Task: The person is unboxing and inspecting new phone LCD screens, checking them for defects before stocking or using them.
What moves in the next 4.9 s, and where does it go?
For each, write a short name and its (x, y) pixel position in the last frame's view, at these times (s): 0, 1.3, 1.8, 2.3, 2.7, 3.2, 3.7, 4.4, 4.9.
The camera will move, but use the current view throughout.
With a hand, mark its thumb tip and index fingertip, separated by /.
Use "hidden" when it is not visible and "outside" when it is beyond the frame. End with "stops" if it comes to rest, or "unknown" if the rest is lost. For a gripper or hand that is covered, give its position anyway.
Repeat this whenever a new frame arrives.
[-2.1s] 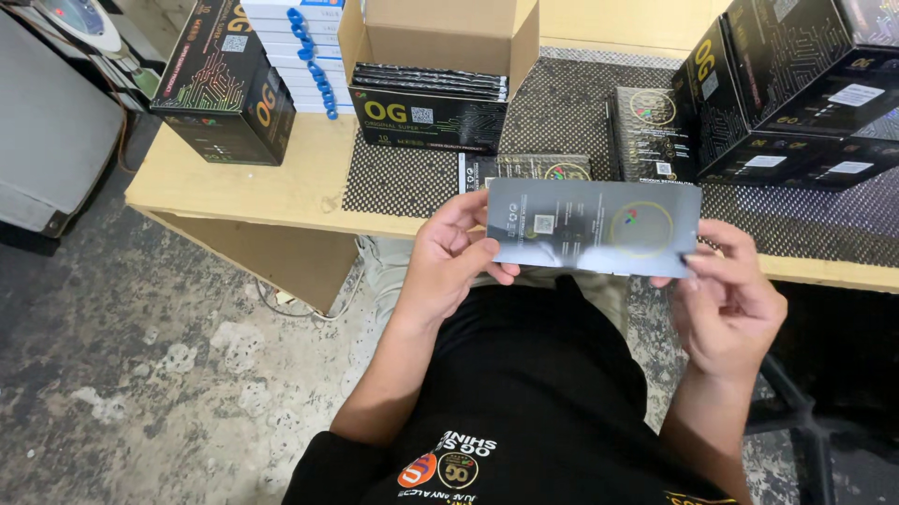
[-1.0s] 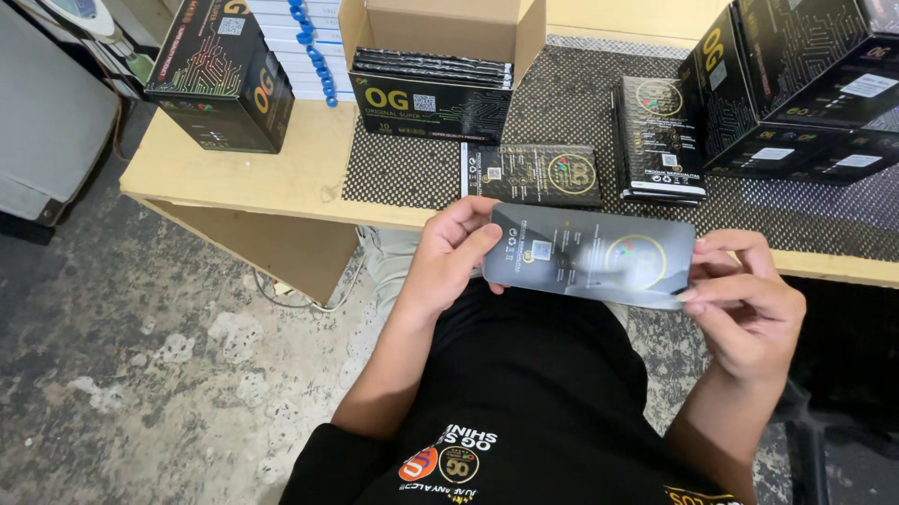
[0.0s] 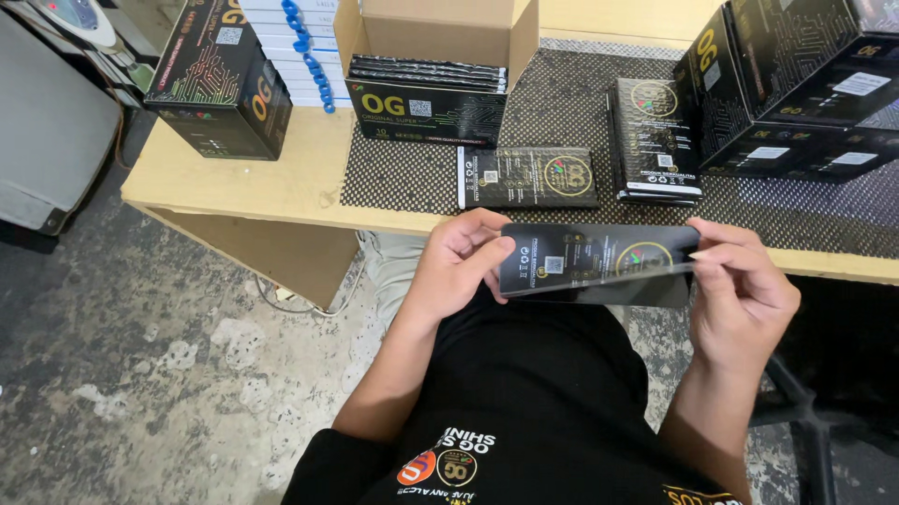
phone LCD screen with flex cable: (597, 264) (603, 235) (611, 228) (634, 251) (623, 260) (603, 182) (619, 191) (581, 141) (613, 154)
left hand: (509, 242)/(514, 233) (513, 203)/(518, 198) (523, 213)/(527, 201) (533, 236)/(536, 232) (515, 237)/(523, 222) (516, 223)/(513, 194) (520, 233)/(522, 204) (505, 212)/(494, 190) (550, 246)/(533, 220)
right hand: (702, 256)/(701, 257) (738, 202)/(727, 200) (754, 191)/(755, 197) (757, 270)/(750, 283) (734, 307)/(742, 311) (658, 306)/(672, 276) (582, 324)/(594, 221) (693, 264)/(718, 192) (597, 256)/(603, 199)

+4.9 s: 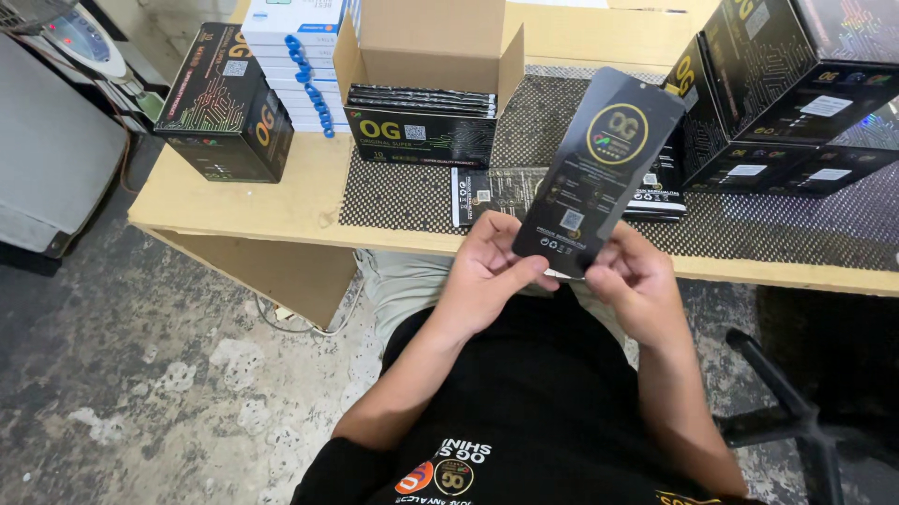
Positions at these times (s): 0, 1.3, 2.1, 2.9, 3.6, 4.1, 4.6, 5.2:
phone LCD screen with flex cable: (600, 174) (509, 174) (533, 194) (533, 193) (508, 165) (493, 95) (497, 115) (540, 147)
left hand: (542, 262)/(525, 237) (505, 246)/(513, 182) (529, 309)/(543, 185) (534, 284)/(544, 189) (511, 251)/(524, 157) (494, 176)/(510, 68) (501, 190)/(525, 105) (525, 238)/(565, 164)
right hand: (589, 271)/(593, 216) (531, 293)/(539, 246) (539, 290)/(545, 319) (537, 291)/(545, 315) (517, 302)/(519, 302) (535, 309)/(529, 294) (544, 321)/(541, 302) (551, 308)/(554, 291)

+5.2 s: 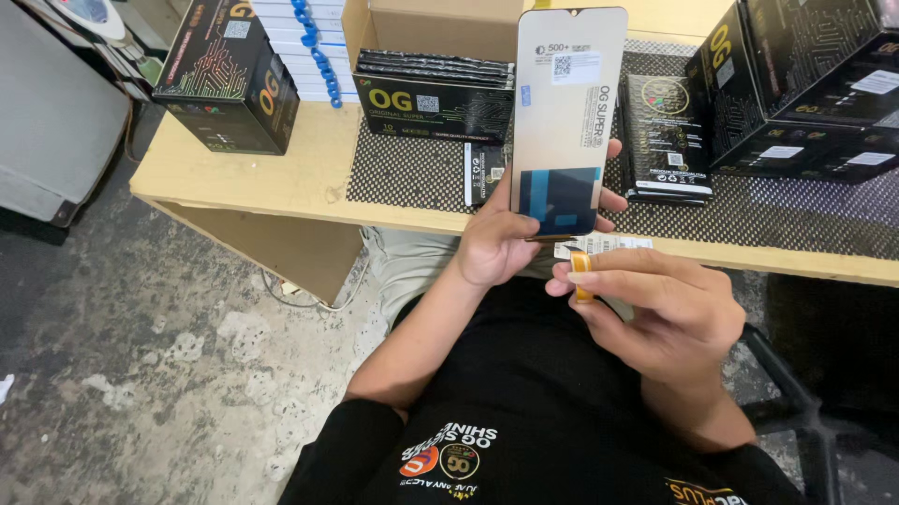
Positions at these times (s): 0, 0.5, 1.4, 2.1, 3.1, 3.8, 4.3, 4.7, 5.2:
phone LCD screen with flex cable: (566, 123) (578, 133) (642, 153) (731, 158) (598, 150) (606, 163) (629, 193) stops
small white label sticker: (643, 244) (643, 244) (643, 244) (643, 244) (643, 244) (721, 230) (632, 209) (632, 204) (622, 193)
left hand: (545, 222)/(590, 143) (544, 241)/(592, 161) (568, 233)/(609, 163) (568, 213)/(564, 165) (596, 254)/(616, 174) (599, 271)/(631, 195) (599, 296)/(616, 218) (602, 297)/(620, 209) (599, 290)/(612, 213)
right hand: (571, 298)/(576, 280) (576, 291)/(585, 270) (605, 197)/(621, 154) (719, 188)/(736, 168) (680, 257)/(673, 245) (728, 235)/(711, 253) (622, 198)/(640, 209) (620, 193)/(641, 206) (613, 184)/(692, 200)

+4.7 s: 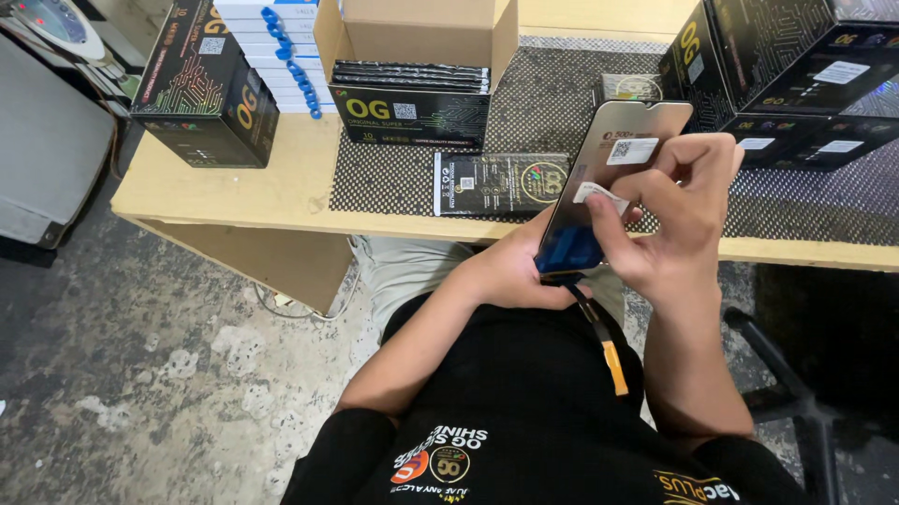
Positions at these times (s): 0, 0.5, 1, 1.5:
phone LCD screen with flex cable: (607, 188) (601, 185) (619, 202) (608, 181)
left hand: (586, 292)/(598, 204) (582, 285)/(591, 209) (592, 301)/(618, 264) (586, 264)/(601, 211)
right hand: (594, 188)/(616, 200) (588, 179)/(666, 192) (575, 204)/(665, 145) (640, 203)/(674, 153)

